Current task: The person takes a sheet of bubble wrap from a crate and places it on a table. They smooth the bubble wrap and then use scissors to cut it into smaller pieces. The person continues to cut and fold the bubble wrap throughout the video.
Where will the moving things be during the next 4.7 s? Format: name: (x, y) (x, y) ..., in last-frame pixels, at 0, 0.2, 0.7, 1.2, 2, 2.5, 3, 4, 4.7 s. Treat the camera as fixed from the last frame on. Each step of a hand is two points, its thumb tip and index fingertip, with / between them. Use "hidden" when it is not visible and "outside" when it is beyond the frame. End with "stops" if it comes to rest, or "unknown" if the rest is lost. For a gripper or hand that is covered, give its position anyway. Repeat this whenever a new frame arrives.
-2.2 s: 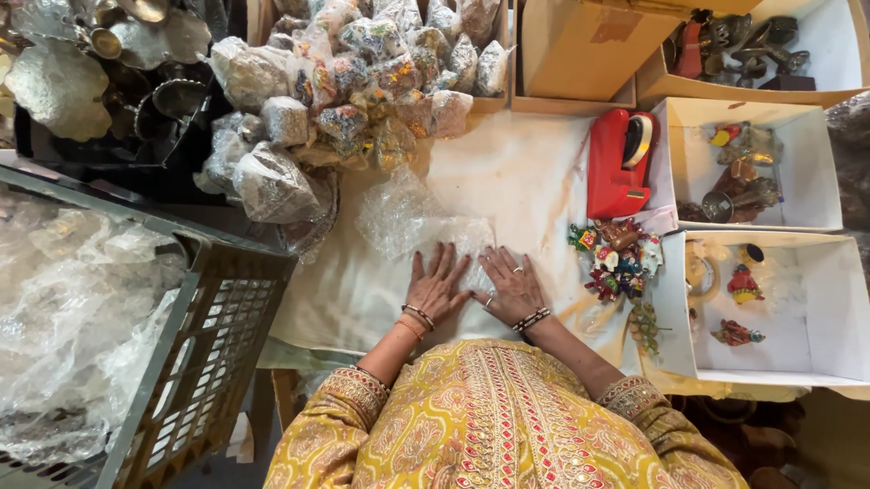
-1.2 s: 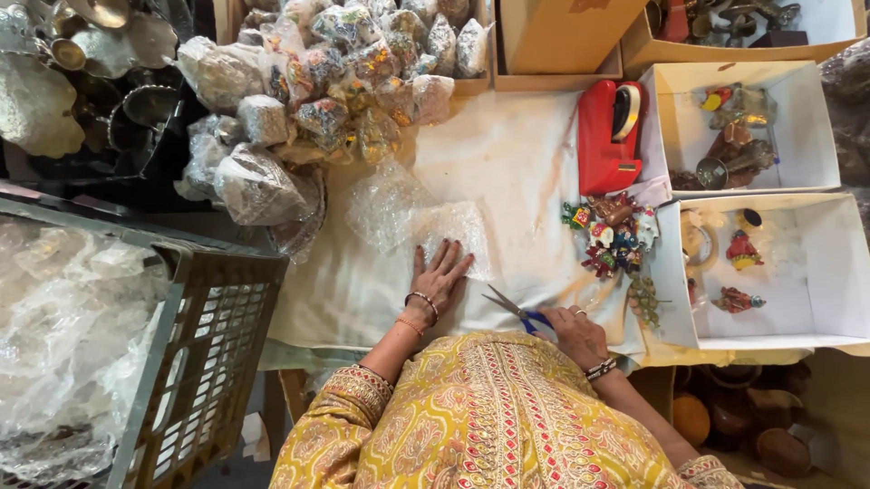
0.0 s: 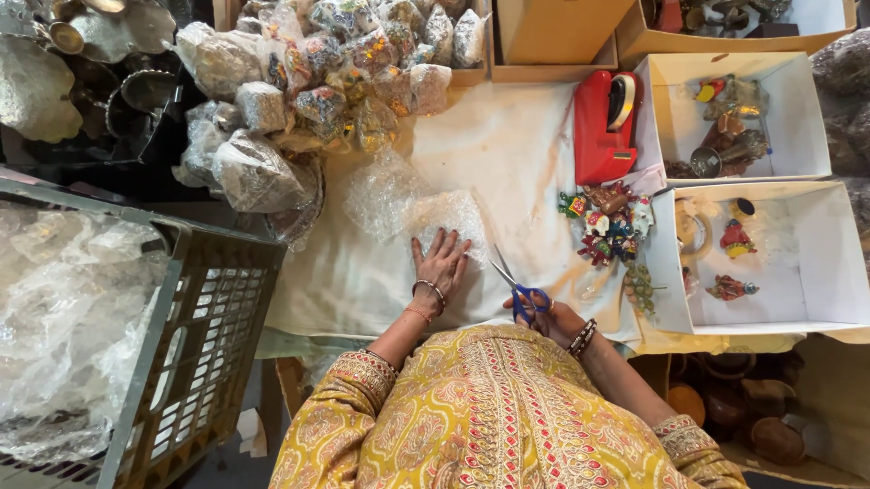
blue-handled scissors: (517, 287) (511, 280) (505, 275) (504, 284) (491, 269) (482, 260) (476, 251) (476, 218) (523, 218)
left hand: (463, 258)/(468, 242) (473, 273)/(468, 243) (468, 273)/(467, 267) (473, 277)/(471, 257) (465, 273)/(466, 269) (464, 274)/(465, 267) (462, 278)/(463, 268) (458, 282)/(464, 273) (467, 284)/(468, 271)
right hand: (532, 295)/(506, 307) (526, 291)/(502, 300) (519, 280)/(494, 290) (519, 296)/(497, 300) (496, 281)/(484, 283) (487, 276)/(479, 279) (476, 264)/(476, 271) (477, 230)/(467, 234) (525, 237)/(534, 228)

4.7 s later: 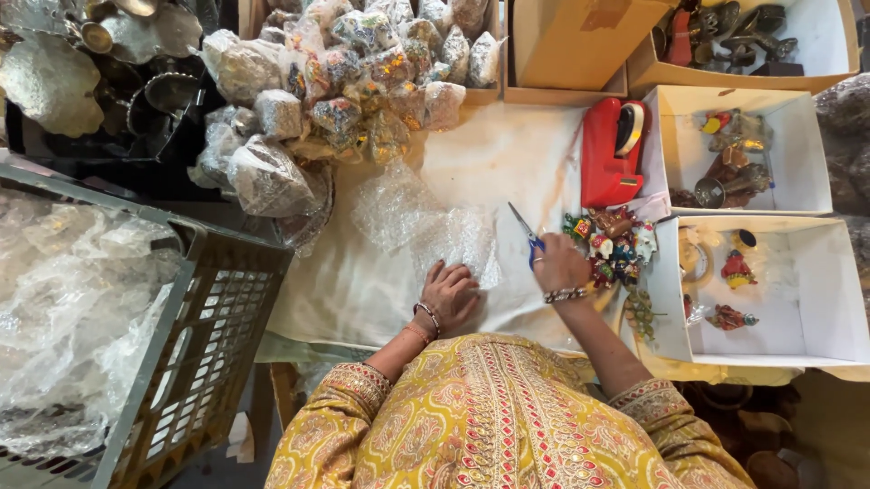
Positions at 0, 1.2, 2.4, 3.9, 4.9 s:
blue-handled scissors: (530, 236) (536, 245) (536, 245) (543, 264) (525, 294)
small square bubble wrap piece: (393, 205) (413, 172) (453, 236) stops
rectangular bubble wrap sheet: (459, 243) (454, 261) (460, 251) (462, 246) (460, 244)
left hand: (472, 299)/(474, 286) (395, 198)/(390, 195) (446, 294)/(457, 273) (477, 264)/(474, 262) (474, 266)/(472, 263)
right hand: (531, 256)/(541, 247) (485, 298)/(476, 275) (498, 273)/(497, 276) (542, 286)/(553, 273) (544, 296)/(510, 315)

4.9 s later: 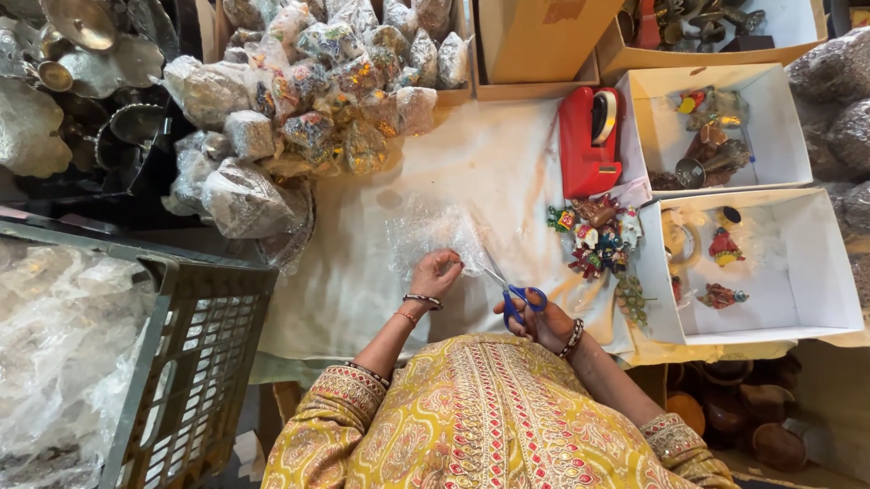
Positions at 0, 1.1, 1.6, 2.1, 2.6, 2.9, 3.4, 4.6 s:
blue-handled scissors: (511, 289) (492, 276) (485, 265) (480, 259) (472, 256) (469, 251) (476, 251) (482, 263)
left hand: (459, 266)/(457, 263) (461, 272)/(459, 271) (460, 273)/(458, 271) (459, 274)/(457, 273) (458, 275)/(455, 274) (457, 274)/(455, 271) (467, 282)/(455, 264) (460, 275)/(458, 268)
right hand: (530, 289)/(499, 312) (500, 279)/(484, 292) (492, 269)/(479, 282) (484, 265)/(474, 277) (475, 264)/(469, 272) (473, 255)/(472, 271) (485, 254)/(470, 268) (493, 266)/(476, 278)

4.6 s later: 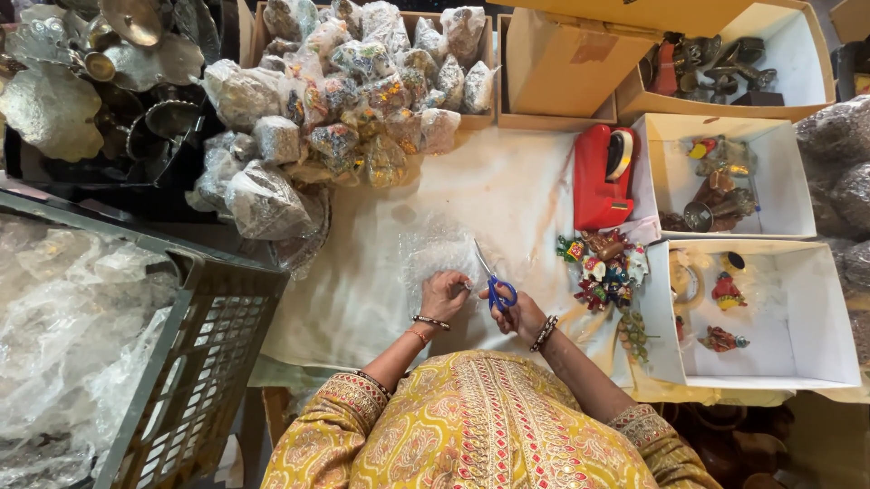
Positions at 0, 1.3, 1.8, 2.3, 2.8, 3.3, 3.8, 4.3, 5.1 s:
blue-handled scissors: (492, 280) (534, 281) stops
small square bubble wrap piece: (440, 255) (449, 260) (453, 261) (453, 261) (453, 261) (453, 261) (456, 262) (436, 247) (417, 253)
rectangular bubble wrap sheet: (446, 265) (452, 269) (455, 269) (455, 269) (455, 269) (455, 269) (457, 272) (436, 256) (415, 262)
left hand: (466, 290)/(466, 283) (476, 314)/(472, 293) (478, 321)/(475, 293) (478, 310)/(472, 289) (480, 311)/(474, 287) (446, 293)/(441, 274) (451, 279)/(406, 255) (418, 257)/(404, 235) (432, 276)/(426, 245)
right hand: (502, 284)/(483, 295) (537, 305)/(548, 287) (501, 315)/(512, 313) (502, 314)/(512, 310) (503, 312)/(514, 310) (497, 290)/(504, 275) (475, 306)/(474, 283) (513, 293)/(516, 277) (537, 298)/(541, 277)

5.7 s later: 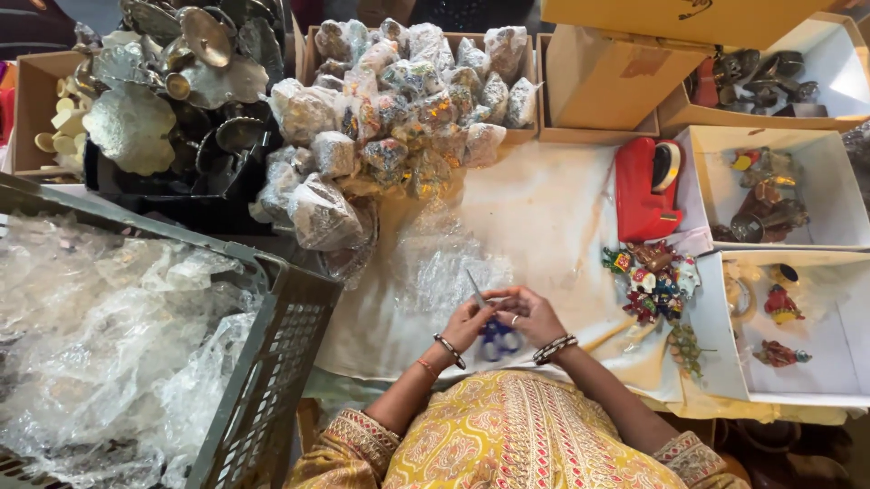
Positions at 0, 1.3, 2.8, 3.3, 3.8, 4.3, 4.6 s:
blue-handled scissors: (489, 321) (357, 316) stops
small square bubble wrap piece: (451, 276) (451, 276) (515, 267) (514, 265) (517, 276) stops
rectangular bubble wrap sheet: (443, 283) (438, 270) (426, 277) stops
small red and yellow figurine: (644, 304) (644, 304) (644, 304) (644, 304) (644, 304) (632, 282) (606, 284)
left hand: (491, 307)/(498, 295) (453, 299)/(445, 262) (399, 293)/(367, 268) (495, 292)/(498, 258) (490, 307)/(496, 277) stops
right hand: (501, 315)/(499, 297) (495, 338)/(480, 310) (529, 289)/(529, 282) (506, 316)/(508, 294) (548, 296)/(551, 286) (630, 279)/(640, 276) (603, 267)/(608, 263)

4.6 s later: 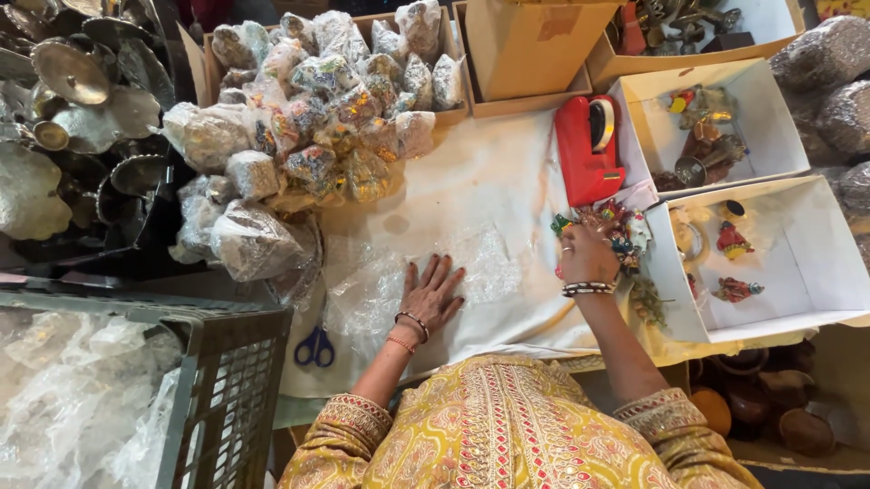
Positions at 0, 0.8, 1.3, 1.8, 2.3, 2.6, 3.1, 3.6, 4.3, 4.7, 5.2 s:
small square bubble wrap piece: (481, 265) (481, 267) (470, 254) (456, 257) (462, 262) (468, 268) (472, 259) (480, 263) stops
small red and yellow figurine: (565, 261) hidden hidden hidden (569, 270) (569, 270) (569, 270) (569, 270) (569, 270) (566, 265) (520, 255)
left hand: (460, 301)/(461, 269) (470, 316)/(472, 285) (448, 269)/(458, 261) (426, 274)/(432, 271) (428, 274)/(439, 269) (425, 270)/(432, 259) (476, 298)/(485, 286) (426, 289)/(422, 266) (486, 318)/(488, 284) (485, 325)/(489, 293) (497, 327)/(497, 295)
right hand: (563, 241)/(567, 236) (561, 271)/(562, 252) (548, 279)/(552, 260) (531, 274)/(542, 250) (479, 308)/(474, 281) (489, 299)/(484, 266) (504, 280)/(498, 266) (491, 299)/(486, 277) (502, 298)/(499, 279) (557, 280)/(563, 258) (512, 262)/(521, 244)

